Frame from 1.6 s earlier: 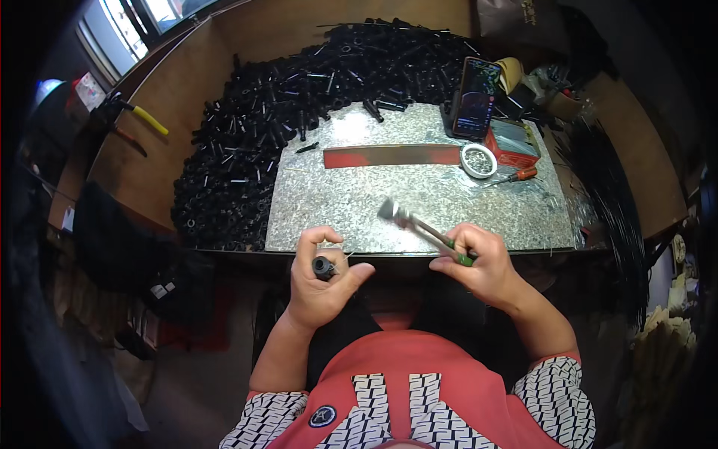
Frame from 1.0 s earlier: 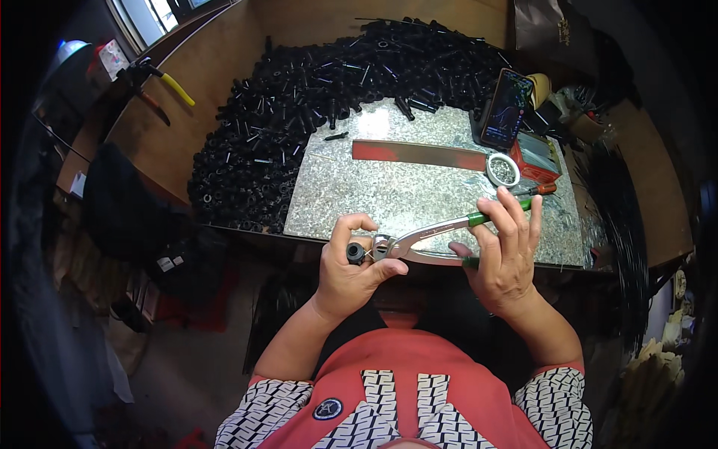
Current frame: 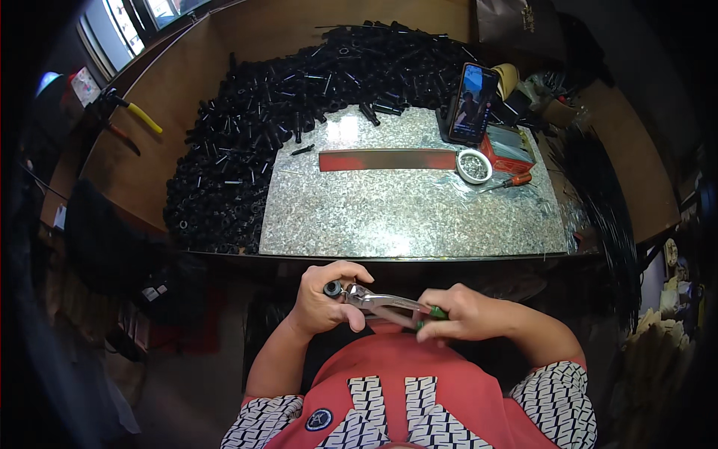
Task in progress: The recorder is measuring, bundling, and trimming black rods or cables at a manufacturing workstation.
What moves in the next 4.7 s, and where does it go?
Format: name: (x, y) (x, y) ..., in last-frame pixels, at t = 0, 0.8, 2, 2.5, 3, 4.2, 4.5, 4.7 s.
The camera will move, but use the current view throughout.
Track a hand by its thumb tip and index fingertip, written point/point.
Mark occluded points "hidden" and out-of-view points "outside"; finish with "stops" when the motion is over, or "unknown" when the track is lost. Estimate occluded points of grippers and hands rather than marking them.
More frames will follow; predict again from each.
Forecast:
green-handled pincers: (395, 309) (398, 303) (404, 291) (401, 283) (472, 169) (448, 145) (411, 186) (364, 264)
black rib assembly with plastic hub: (333, 290) (329, 280) (349, 283) (342, 279) (322, 286) (319, 293) (328, 286) (334, 284)
left hand: (361, 330)/(368, 276) (363, 320)/(359, 274) (393, 322)/(376, 272) (392, 296)/(366, 257) (365, 309)/(341, 251) (361, 316)/(335, 253) (368, 307)/(341, 247) (375, 305)/(340, 243)
right hand: (421, 339)/(424, 321) (422, 331)/(428, 290) (442, 306)/(417, 281) (416, 303)/(421, 291) (484, 190)/(489, 192) (472, 164)/(475, 159) (422, 209)/(421, 211) (371, 276)/(370, 264)

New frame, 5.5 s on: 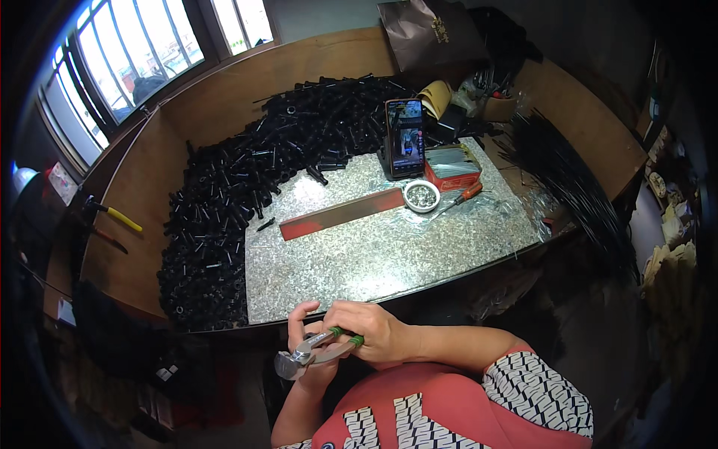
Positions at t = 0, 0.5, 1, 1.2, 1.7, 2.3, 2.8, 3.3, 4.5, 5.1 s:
green-handled pincers: (322, 348) (323, 351) (321, 294) (341, 309) (354, 332) (356, 328) (354, 329) (358, 335) (386, 241) (409, 246)
black rib assembly with plastic hub: hidden hidden (305, 342) (291, 339) (300, 336) (310, 336) (304, 336) (306, 334) hidden hidden
left hand: (351, 343)/(314, 302) (354, 339)/(315, 302) (346, 365)/(307, 304) (328, 357)/(295, 300) (347, 346)/(309, 303) (358, 340)/(315, 305) (355, 345)/(310, 303) (348, 330)/(313, 301) (216, 357)/(223, 348) (293, 356)/(285, 346)
right hand: (336, 341)/(330, 331) (336, 343)/(327, 330) (331, 349)/(340, 325) (374, 338)/(359, 301) (399, 326)/(366, 304) (405, 310)/(370, 297) (403, 320)/(363, 302) (404, 338)/(366, 315) (419, 247)/(412, 226) (459, 237)/(462, 212)

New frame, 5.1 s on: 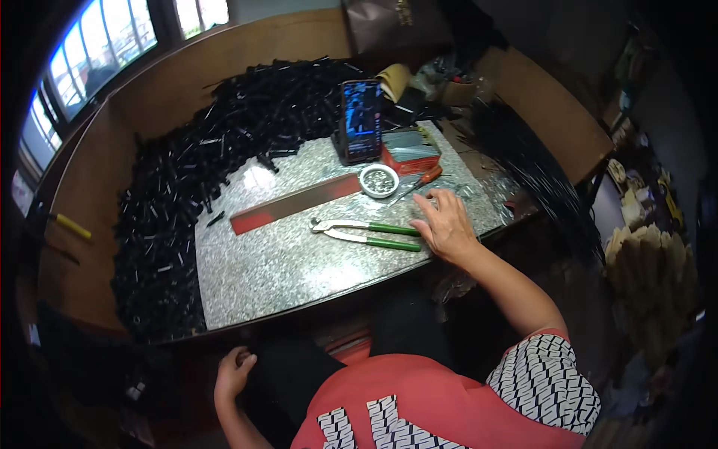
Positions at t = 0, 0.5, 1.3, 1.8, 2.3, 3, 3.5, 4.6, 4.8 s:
bundle of thin black rods: hidden hidden (541, 169) (549, 144) (554, 114) (393, 70) (281, 179) (189, 243) (192, 241)
left hand: (255, 359)/(246, 349) (238, 284)/(227, 261) (249, 284)/(232, 265) (250, 283)/(234, 265) (250, 282)/(234, 266) (252, 274)/(234, 254) (238, 258)/(184, 224) (191, 218)/(181, 206) (195, 210)/(181, 196)
right hand: (416, 222)/(418, 196) (515, 189)/(522, 178) (535, 172)/(545, 163) (549, 147)/(552, 152) (554, 115)/(560, 120) (459, 74)/(461, 96) (351, 142)/(386, 176) (343, 328)/(341, 302) (349, 331)/(353, 315)

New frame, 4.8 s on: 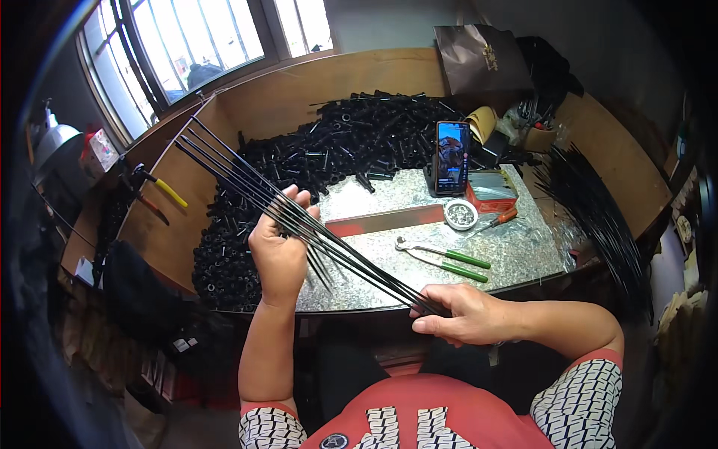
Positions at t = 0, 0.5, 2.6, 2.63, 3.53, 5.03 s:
bundle of thin black rods: (305, 228) (334, 233) (329, 253) (332, 253) (345, 196) (376, 296)
left hand: (311, 205)/(301, 191) (334, 213)/(328, 202) (369, 263)/(362, 235) (377, 262)/(368, 230) (369, 184)/(372, 174) (400, 324)/(400, 284)
right hand: (416, 330)/(422, 320) (438, 347)/(432, 329) (515, 240)/(516, 242) (496, 256)/(498, 256) (409, 308)/(409, 316) (404, 328)/(403, 318)

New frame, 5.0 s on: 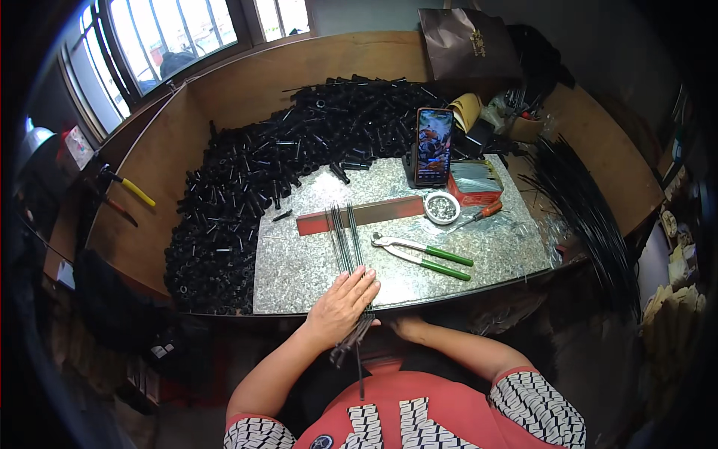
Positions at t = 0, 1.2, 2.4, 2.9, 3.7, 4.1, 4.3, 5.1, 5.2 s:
green-handled pincers: (424, 256) (440, 253) (432, 252) stops
bundle of thin black rods: (353, 292) (359, 279) (360, 276) (361, 278) (358, 274) stops
thin metal wire: hidden hidden hidden (484, 177) (368, 204) (362, 204) (362, 203) (358, 202) (356, 202)
left hand: (378, 323)/(377, 283) (380, 320)/(371, 266) stops
right hand: (384, 322)/(383, 311) (471, 259)/(470, 244) (490, 181)/(492, 176) (489, 182)/(491, 176) (401, 204)/(379, 195) (385, 204)/(371, 196) (385, 204)/(372, 195) (377, 204)/(366, 196) (376, 204)/(364, 196)

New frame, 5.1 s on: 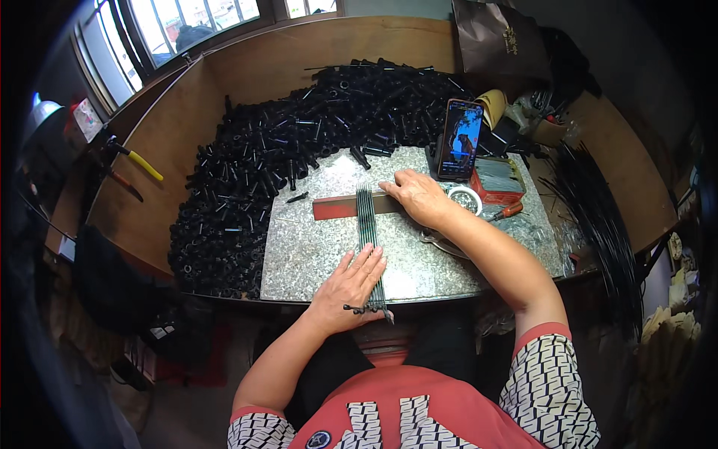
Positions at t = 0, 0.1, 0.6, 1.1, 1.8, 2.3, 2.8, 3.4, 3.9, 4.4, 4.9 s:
thin metal wire: (377, 190) (375, 189) (371, 189) (370, 190) (372, 188) (377, 190) (376, 191) (375, 190) (381, 190) (387, 190) (393, 190)
left hand: (390, 316)/(382, 260) (388, 316)/(382, 259) (392, 315)/(377, 257) (378, 299)/(377, 255) (387, 312)/(378, 255) (389, 318)/(375, 253) (381, 295)/(375, 252) (368, 289)/(384, 257) (378, 307)/(388, 260) (382, 303)/(388, 258) (392, 310)/(385, 256)
right hand: (397, 193)/(386, 184) (396, 193)/(384, 184) (396, 193)/(377, 182) (396, 194)/(378, 182) (393, 191)/(380, 181) (395, 190)/(395, 188) (395, 193)/(396, 190) (390, 193)/(392, 191) (486, 165)/(485, 164) (522, 179)/(521, 176) (422, 188)/(413, 185)

